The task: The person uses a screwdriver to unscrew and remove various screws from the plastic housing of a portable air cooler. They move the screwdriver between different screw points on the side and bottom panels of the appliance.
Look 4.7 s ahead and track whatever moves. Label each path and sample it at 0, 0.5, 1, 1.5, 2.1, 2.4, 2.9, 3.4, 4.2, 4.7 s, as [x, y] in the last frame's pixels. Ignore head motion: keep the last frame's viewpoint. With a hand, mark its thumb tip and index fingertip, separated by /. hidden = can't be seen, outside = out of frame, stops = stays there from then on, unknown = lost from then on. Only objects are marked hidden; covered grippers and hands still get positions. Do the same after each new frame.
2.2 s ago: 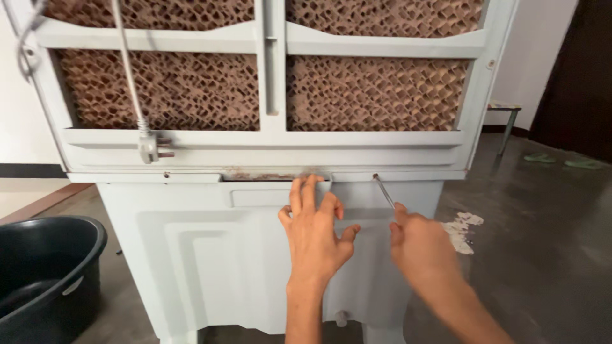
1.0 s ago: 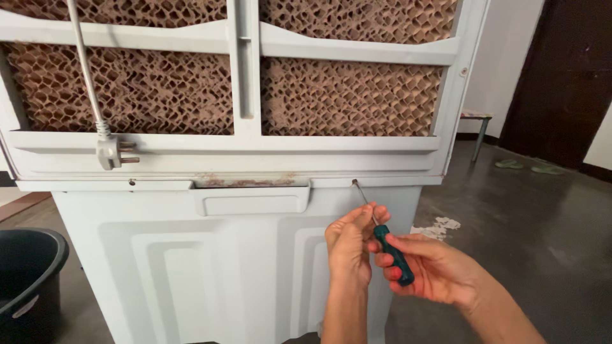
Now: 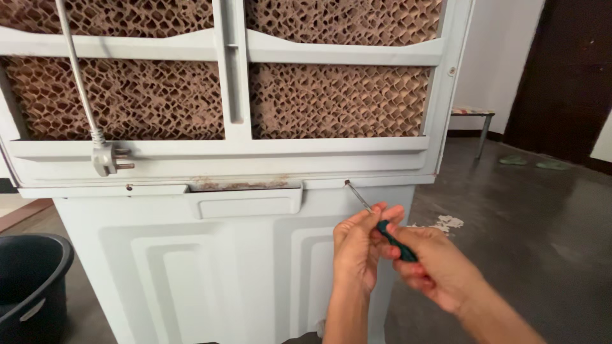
left hand: [375, 208]/[385, 206] [371, 208]/[386, 216] [371, 211]/[384, 214] [371, 212]/[386, 224] [368, 217]/[380, 218] [375, 219]/[386, 222] [369, 217]/[378, 220] [380, 221]/[386, 223] [355, 211]/[358, 211] [304, 223]/[294, 189]
right hand: [392, 229]/[387, 244] [378, 225]/[376, 207] [385, 232]/[378, 228] [376, 237]/[373, 221] [385, 231]/[376, 212] [389, 253]/[386, 218] [388, 227]/[374, 235] [385, 236]/[391, 224] [390, 216]/[377, 222] [373, 234]/[371, 221]

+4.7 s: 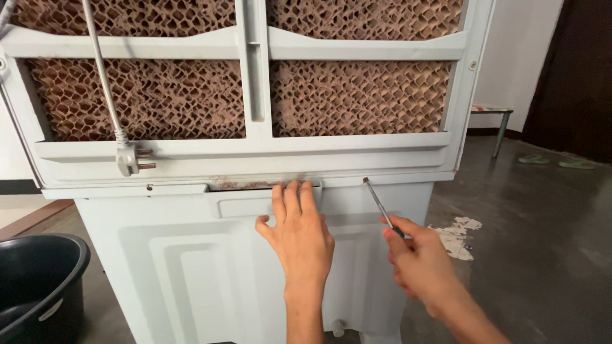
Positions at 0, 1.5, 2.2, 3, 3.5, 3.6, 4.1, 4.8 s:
green-handled screwdriver: [393, 226] [391, 229] [392, 226] [398, 230] [386, 206] [388, 204] [398, 230] [402, 228]
right hand: [389, 232]/[386, 219] [401, 221]/[372, 209] [400, 218]/[386, 221] [400, 226]/[388, 213] [403, 229]/[390, 216] [403, 235]/[397, 220] [402, 227]/[383, 223] [409, 217]/[382, 218]

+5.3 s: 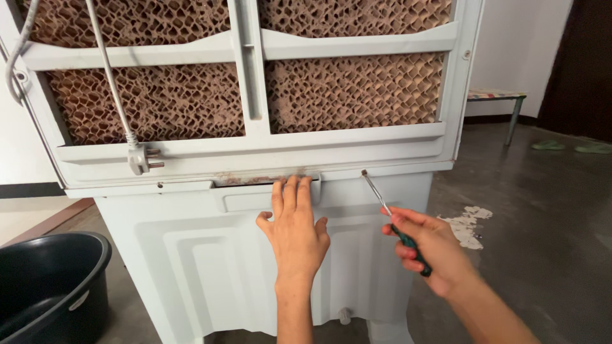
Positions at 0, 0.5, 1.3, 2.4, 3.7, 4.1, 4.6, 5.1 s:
green-handled screwdriver: [395, 224] [401, 219] [396, 222] [453, 187] [450, 182] [443, 185] [422, 195] [393, 205]
left hand: [322, 223]/[306, 180] [321, 224]/[306, 178] [322, 223]/[306, 180] [366, 178]/[357, 180] [353, 181]/[355, 173] [356, 173]/[360, 169] [370, 162]/[367, 171] [351, 168]/[336, 171]
right hand: [397, 219]/[386, 213] [407, 207]/[383, 208] [396, 215]/[381, 213] [445, 195]/[441, 178] [443, 187]/[434, 171] [436, 191]/[428, 175] [418, 198]/[411, 187] [394, 219]/[378, 202]

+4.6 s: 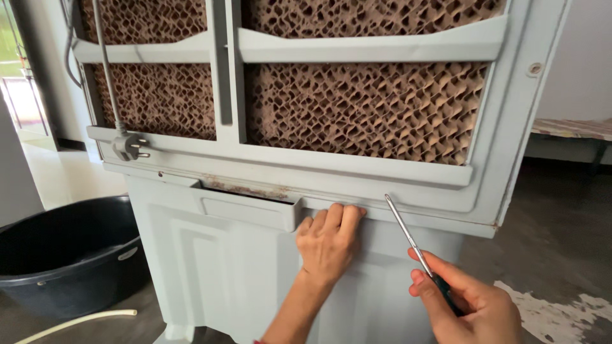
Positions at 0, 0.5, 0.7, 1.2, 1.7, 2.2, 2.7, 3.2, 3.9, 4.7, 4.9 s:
green-handled screwdriver: [431, 274] [389, 273] [387, 280] [367, 288] [360, 292] stops
left hand: [358, 208]/[351, 220] [318, 210]/[297, 210] [286, 225]/[256, 193] [263, 231]/[242, 205] [249, 240]/[234, 194] [257, 248]/[238, 200] stops
right hand: [421, 277]/[420, 257] [381, 294]/[372, 262] [376, 299]/[372, 271] [350, 302]/[363, 275] [342, 297]/[359, 278] [340, 297]/[361, 276] [338, 301]/[357, 278] [339, 297]/[356, 276] [338, 299]/[359, 274] [338, 298]/[357, 281] [340, 302]/[357, 282]

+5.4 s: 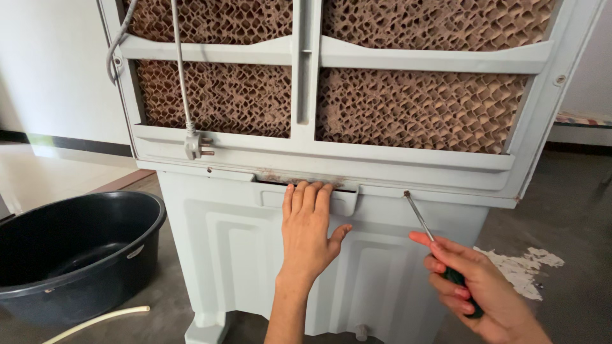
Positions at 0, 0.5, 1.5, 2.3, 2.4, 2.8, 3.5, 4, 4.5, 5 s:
green-handled screwdriver: [440, 250] [424, 237] [422, 237] [425, 260] [426, 258] [435, 255] [426, 260] [428, 260] [429, 274] [425, 265]
left hand: [348, 226]/[330, 185] [349, 229]/[329, 188] [421, 237]/[432, 247] [424, 240]/[432, 242] [423, 236]/[431, 238] [428, 233]/[442, 243] [430, 234]/[439, 247] [423, 230]/[438, 243] [431, 239]/[445, 256] [423, 232]/[440, 248]
right hand: [435, 246]/[416, 237] [421, 268]/[430, 232] [419, 277]/[426, 243] [429, 282]/[437, 271] [443, 274]/[426, 280] [434, 286]/[445, 257] [419, 287]/[428, 264] [442, 279]/[427, 265] [420, 287]/[426, 267] [416, 277]/[415, 264]

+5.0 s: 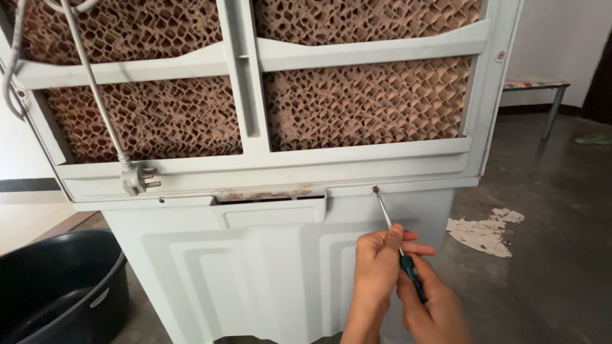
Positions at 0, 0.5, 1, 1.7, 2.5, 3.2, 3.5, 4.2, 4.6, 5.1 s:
green-handled screwdriver: [404, 258] [403, 258] [401, 256] [402, 257] [397, 251] [381, 246] [399, 258] stops
left hand: [397, 224]/[415, 238] [395, 225]/[415, 237] [394, 222]/[415, 236] [394, 222]/[414, 236] [391, 222]/[404, 231] [373, 215]/[388, 228] [395, 223]/[408, 241] [392, 223]/[405, 242] stops
right hand: [397, 273]/[394, 259] [396, 271]/[394, 256] [399, 271]/[395, 253] [398, 273]/[397, 255] [407, 260]/[409, 247] [401, 265]/[389, 262] [398, 270]/[384, 277] [402, 268]/[386, 277] stops

